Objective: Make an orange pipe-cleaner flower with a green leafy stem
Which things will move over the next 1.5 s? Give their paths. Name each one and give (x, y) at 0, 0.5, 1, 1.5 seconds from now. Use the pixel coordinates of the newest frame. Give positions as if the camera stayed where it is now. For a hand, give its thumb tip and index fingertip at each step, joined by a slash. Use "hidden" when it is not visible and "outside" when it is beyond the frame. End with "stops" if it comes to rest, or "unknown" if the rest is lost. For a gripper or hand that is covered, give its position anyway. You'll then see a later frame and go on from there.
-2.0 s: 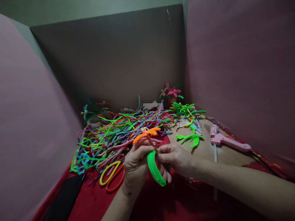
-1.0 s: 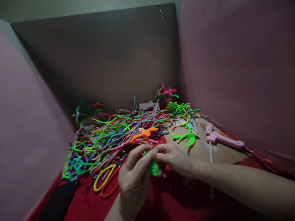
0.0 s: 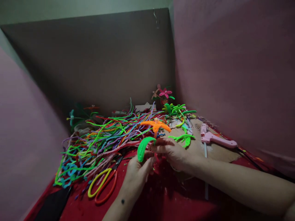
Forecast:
orange pipe-cleaner flower with green leaf: (155, 133) (152, 130) (155, 129) (173, 108)
left hand: (154, 156)/(155, 157) (156, 157)/(155, 163) (156, 158)/(156, 162) (156, 160)/(157, 166)
right hand: (152, 150)/(151, 148) (150, 152)/(148, 151) (151, 148)/(152, 152) (175, 120)/(178, 123)

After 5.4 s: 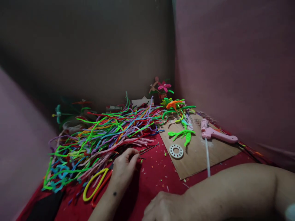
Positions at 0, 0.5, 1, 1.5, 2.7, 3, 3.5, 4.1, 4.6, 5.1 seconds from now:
green pipe-cleaner leaf: (188, 138) (188, 138) (188, 138) (172, 149) (164, 161) (166, 160) (162, 160) (163, 161) (163, 160) (159, 152)
green pipe-cleaner leaf: (174, 134) (174, 134) (174, 134) (174, 134) (174, 134) (174, 134) (174, 134) (173, 131) (178, 139) (180, 141)
left hand: (138, 154)/(140, 156) (136, 146)/(138, 148) (140, 149)/(142, 150) (169, 156)/(168, 163) (171, 159)/(170, 168) (173, 159)/(170, 171) (168, 158)/(166, 165) (169, 160)/(167, 168) (169, 159)/(167, 166) (168, 152)/(165, 151)
right hand: outside (179, 125)/(175, 125) (183, 124)/(181, 125) (168, 155)/(167, 150) (166, 157)/(168, 158) (168, 156)/(165, 156) (184, 131)/(180, 129) (186, 136)/(182, 134) (188, 129)/(182, 128) (181, 132)/(176, 128)

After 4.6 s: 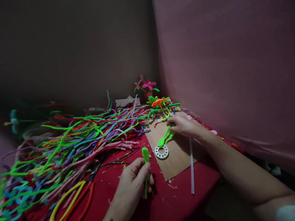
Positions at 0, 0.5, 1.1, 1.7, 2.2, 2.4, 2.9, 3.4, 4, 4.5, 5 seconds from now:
green pipe-cleaner leaf: (147, 165) (142, 157) (142, 157) (140, 154) (146, 156) (144, 159) (149, 153) (146, 151) (150, 154) (149, 152) (143, 164)
green pipe-cleaner leaf: (164, 139) (164, 142) (152, 152) (152, 153) (157, 155) (157, 159) (159, 162) (160, 168) (162, 173) (161, 173) (160, 161)
pink hot glue gun: (194, 123) (194, 123) (194, 123) (193, 131) stops
left hand: (153, 163)/(151, 170) (150, 155)/(147, 155) (154, 156)/(150, 156) (152, 158)/(149, 160) (158, 161)/(156, 164) (149, 154)/(156, 159) (155, 160)/(157, 161) (147, 157)/(150, 163) (152, 159)/(153, 165) (151, 158)/(152, 158) (165, 168)/(162, 180)
right hand: (173, 128)/(167, 128) (164, 132)/(158, 129) (171, 130)/(164, 127) (195, 133)/(191, 128) (156, 151)/(151, 145) (153, 149)/(151, 145) (155, 152)/(153, 148) (163, 158)/(156, 158) (160, 158)/(156, 157) (160, 158)/(156, 158) (165, 151)/(160, 150)

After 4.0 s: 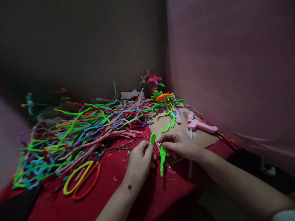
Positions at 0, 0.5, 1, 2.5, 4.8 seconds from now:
green pipe-cleaner leaf: (152, 142) (151, 141) (138, 155) stops
green pipe-cleaner leaf: (163, 158) (162, 158) (162, 147) (124, 135) (128, 137)
pink hot glue gun: (195, 124) (195, 124) (195, 124) (157, 123) (157, 127)
left hand: (154, 145)/(155, 151) (153, 145)/(154, 145) (166, 153)/(163, 164) (128, 135)/(128, 140) (130, 138)/(131, 143)
right hand: (162, 145)/(158, 145) (162, 145)/(158, 145) (168, 139)/(163, 137) (153, 131)/(149, 133) (153, 137)/(151, 144)

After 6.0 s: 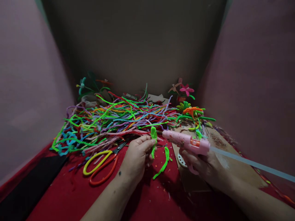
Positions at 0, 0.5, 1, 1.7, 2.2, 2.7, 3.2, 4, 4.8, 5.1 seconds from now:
right hand: (182, 152)/(171, 144) (182, 154)/(170, 141) (182, 154)/(172, 146) (181, 154)/(170, 139) (181, 155)/(170, 138) (183, 154)/(172, 145) (182, 158)/(170, 141) (184, 161)/(173, 152) (188, 160)/(180, 158) (187, 157)/(178, 153)

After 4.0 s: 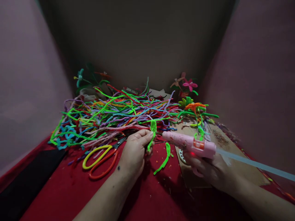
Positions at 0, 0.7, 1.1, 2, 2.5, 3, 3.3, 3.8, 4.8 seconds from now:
left hand: (155, 133)/(152, 140) (157, 136)/(152, 142) (157, 136)/(153, 143) (155, 134)/(152, 141) (155, 134)/(152, 140) (155, 134)/(152, 141) (155, 135)/(152, 141) (156, 135)/(152, 143) outside
right hand: (187, 158)/(175, 149) (191, 157)/(182, 154) (190, 155)/(180, 150) (191, 160)/(179, 154) (189, 158)/(174, 141) unknown

